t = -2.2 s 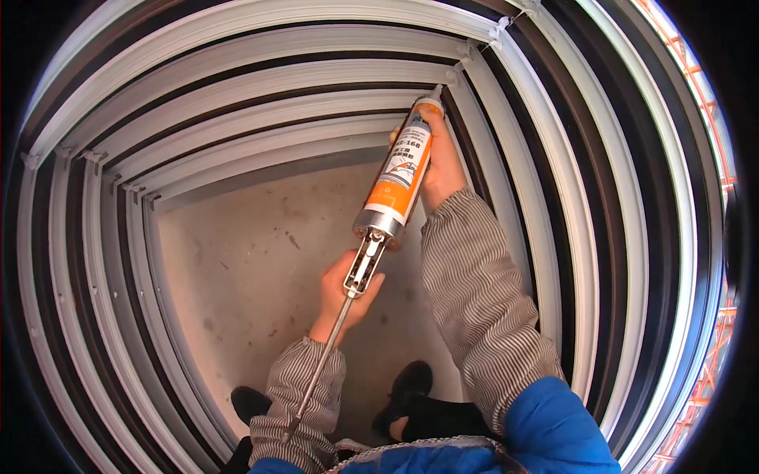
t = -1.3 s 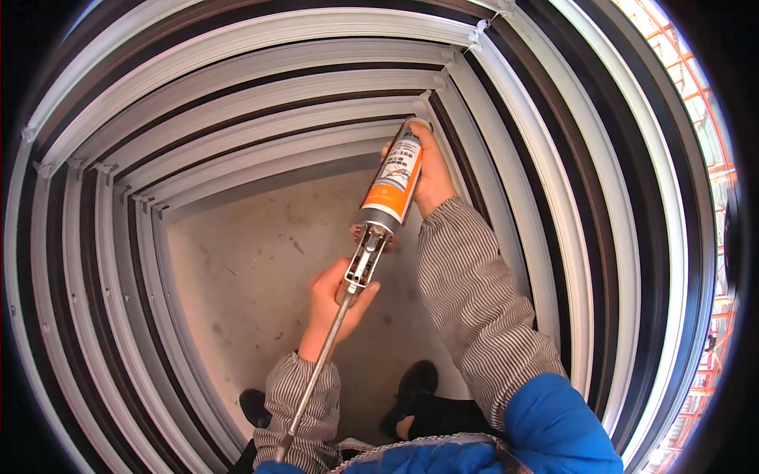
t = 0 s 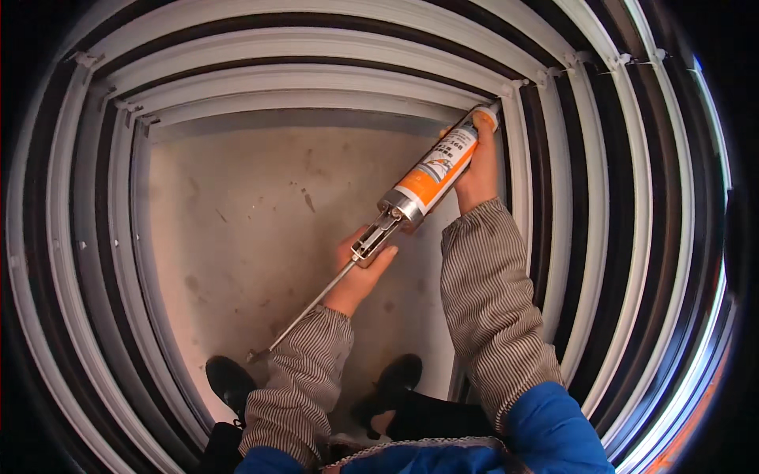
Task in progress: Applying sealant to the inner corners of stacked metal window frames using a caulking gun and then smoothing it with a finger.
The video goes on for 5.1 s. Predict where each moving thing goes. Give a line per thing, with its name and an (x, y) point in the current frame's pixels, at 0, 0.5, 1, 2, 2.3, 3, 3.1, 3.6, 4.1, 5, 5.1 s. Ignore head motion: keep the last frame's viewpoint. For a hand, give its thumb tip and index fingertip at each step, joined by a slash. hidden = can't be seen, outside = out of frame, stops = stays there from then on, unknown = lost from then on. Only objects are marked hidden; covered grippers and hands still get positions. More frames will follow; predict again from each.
caulking gun with sealant cartridge: (417, 190) (415, 193) (414, 197) (415, 198) (407, 200) (406, 196) (406, 198) (407, 198) (406, 195) (368, 184) (349, 173)
left hand: (391, 250)/(383, 242) (391, 255)/(374, 252) (389, 258)/(365, 254) (396, 272)/(380, 261) (393, 259)/(375, 255) (392, 264)/(375, 254) (392, 264)/(374, 254) (392, 265)/(373, 255) (385, 267)/(367, 259) (319, 227)/(312, 215) (300, 215)/(296, 204)
right hand: (476, 115)/(465, 118) (471, 114)/(462, 115) (472, 117)/(461, 119) (458, 131)/(446, 135) (466, 123)/(452, 133) (463, 121)/(455, 123) (461, 122)/(453, 123) (454, 121)/(441, 127) (451, 124)/(442, 127) (410, 131)/(397, 133) (395, 136)/(383, 136)

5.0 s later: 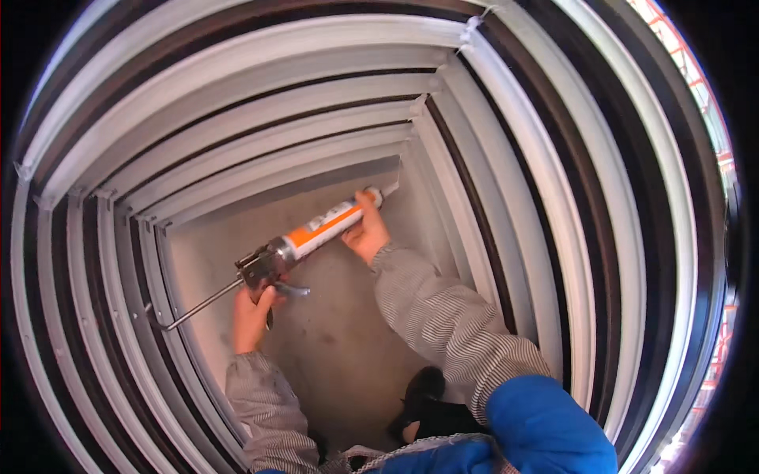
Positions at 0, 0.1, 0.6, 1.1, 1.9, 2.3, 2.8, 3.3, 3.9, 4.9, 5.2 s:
caulking gun with sealant cartridge: (294, 246) (291, 241) (307, 227) (304, 238) (297, 267) stops
clear plastic cup: hidden hidden hidden hidden hidden hidden hidden hidden hidden (22, 272) (44, 229)
left hand: (272, 285)/(273, 278) (267, 279)/(268, 271) (265, 246)/(270, 254) (372, 169)/(357, 161) (649, 147)/(637, 148) unknown
right hand: (357, 192)/(349, 197) (353, 199)/(345, 202) (291, 244)/(296, 248) unknown

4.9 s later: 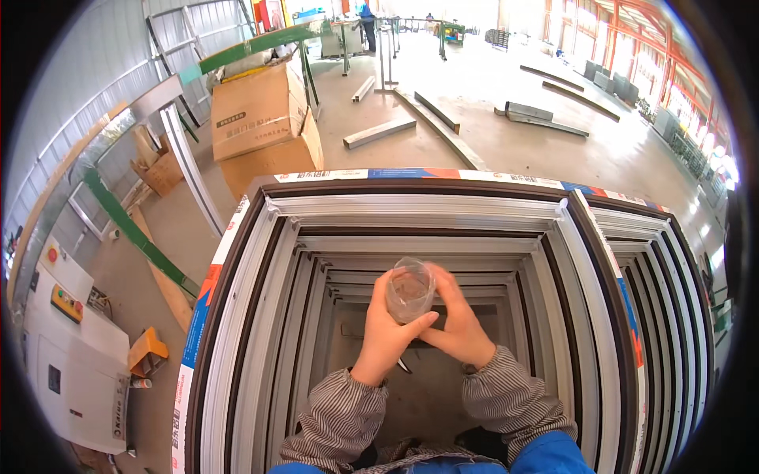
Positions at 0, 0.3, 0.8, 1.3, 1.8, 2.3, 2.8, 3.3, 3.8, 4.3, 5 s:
clear plastic cup: (409, 292) (381, 280) (351, 270) (314, 274) (312, 272) (306, 273) (304, 273) (296, 271) (331, 278) (322, 326) (329, 331)
left hand: (437, 315)/(403, 267) (397, 297)/(367, 259) (367, 283)/(334, 254) (334, 285)/(288, 258) (334, 285)/(288, 256) (329, 286)/(284, 258) (327, 285)/(282, 260) (321, 283)/(277, 259) (346, 293)/(307, 264) (349, 339)/(309, 310) (351, 348)/(313, 312)
right hand: (413, 326)/(428, 267) (421, 332)/(422, 323) (384, 275)/(389, 273) (294, 236)/(302, 237) (296, 239)/(302, 239) (295, 236)/(300, 236) (285, 224)/(292, 224) (299, 231)/(310, 232) (345, 310)/(358, 298) (323, 253)/(331, 255) (308, 244)/(317, 245)

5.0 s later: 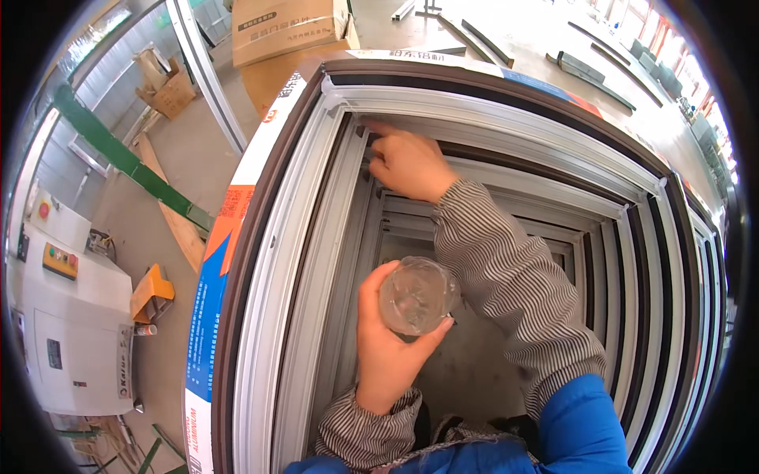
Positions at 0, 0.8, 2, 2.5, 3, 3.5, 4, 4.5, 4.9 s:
clear plastic cup: (417, 296) (414, 296) (382, 293) (365, 305) (375, 306) (377, 304) (374, 302) (384, 297) (396, 311)
left hand: (448, 323)/(393, 265) (446, 322)/(391, 262) (408, 317)/(362, 266) (408, 322)/(350, 268) (420, 325)/(356, 270) (420, 325)/(347, 263) (416, 321)/(349, 264) (420, 320)/(367, 265) (417, 332)/(387, 276)
right hand: (376, 161)/(386, 163) (376, 144)/(379, 146) (457, 281)/(474, 281) (364, 199)/(354, 182) (357, 199)/(357, 193) (347, 194)/(342, 180) (347, 193)/(346, 192) (466, 311)/(481, 304) (454, 349)/(472, 337)

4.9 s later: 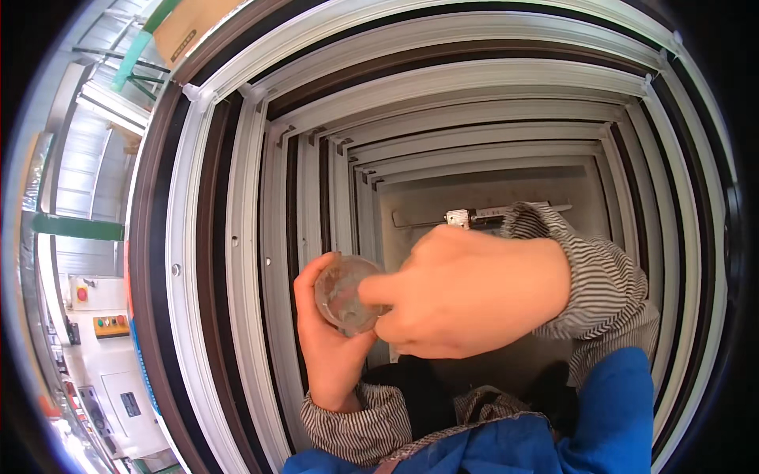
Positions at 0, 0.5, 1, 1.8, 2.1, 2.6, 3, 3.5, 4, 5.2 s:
clear plastic cup: (350, 294) (339, 294) (339, 294) (359, 288) (381, 274) (405, 273) (388, 273) (388, 270) (386, 273) (382, 277)
left hand: (386, 312)/(329, 257) (385, 312)/(312, 259) (385, 314)/(309, 256) (400, 311)/(322, 252) (410, 296)/(349, 250) (416, 292)/(382, 254) (412, 290)/(368, 257) (412, 288)/(368, 254) (410, 288)/(368, 254) (400, 285)/(363, 255)
right hand: (421, 335)/(443, 317) (344, 168)/(354, 168) (336, 162)/(345, 157) (336, 161)/(340, 155) (422, 205)/(445, 209) (449, 299)/(454, 292) (372, 178)/(380, 177) (368, 182)/(370, 174) (368, 176)/(368, 168) (434, 303)/(442, 293)

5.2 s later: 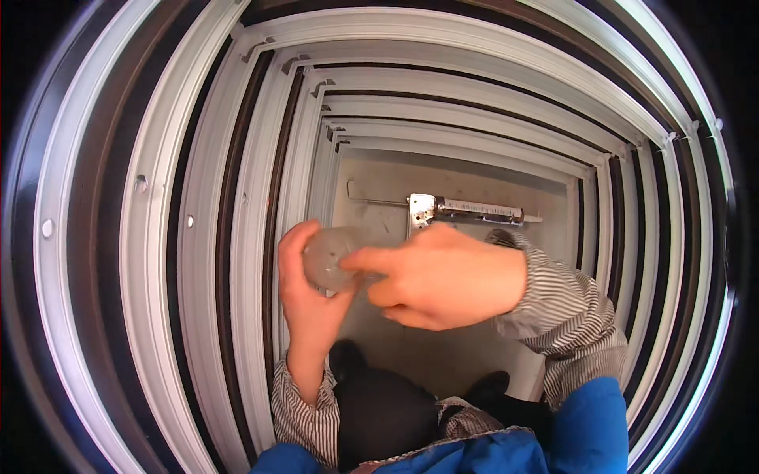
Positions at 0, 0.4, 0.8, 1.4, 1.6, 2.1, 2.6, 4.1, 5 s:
clear plastic cup: (336, 258) (313, 261) (303, 263) (302, 260) (303, 260) (305, 259) (316, 264) hidden (308, 259)
left hand: (356, 271)/(317, 226) (355, 277)/(301, 225) (354, 276)/(283, 227) (345, 274)/(281, 222) (347, 273)/(282, 222) (351, 271)/(281, 222) (351, 272)/(296, 227) unknown
right hand: (404, 305)/(415, 294) (356, 164)/(359, 166) (309, 141)/(312, 124) (314, 162)/(310, 151) (312, 152)/(310, 142) (354, 181)/(364, 183) (382, 309)/(389, 297) (342, 168)/(339, 160) (335, 170)/(335, 169)

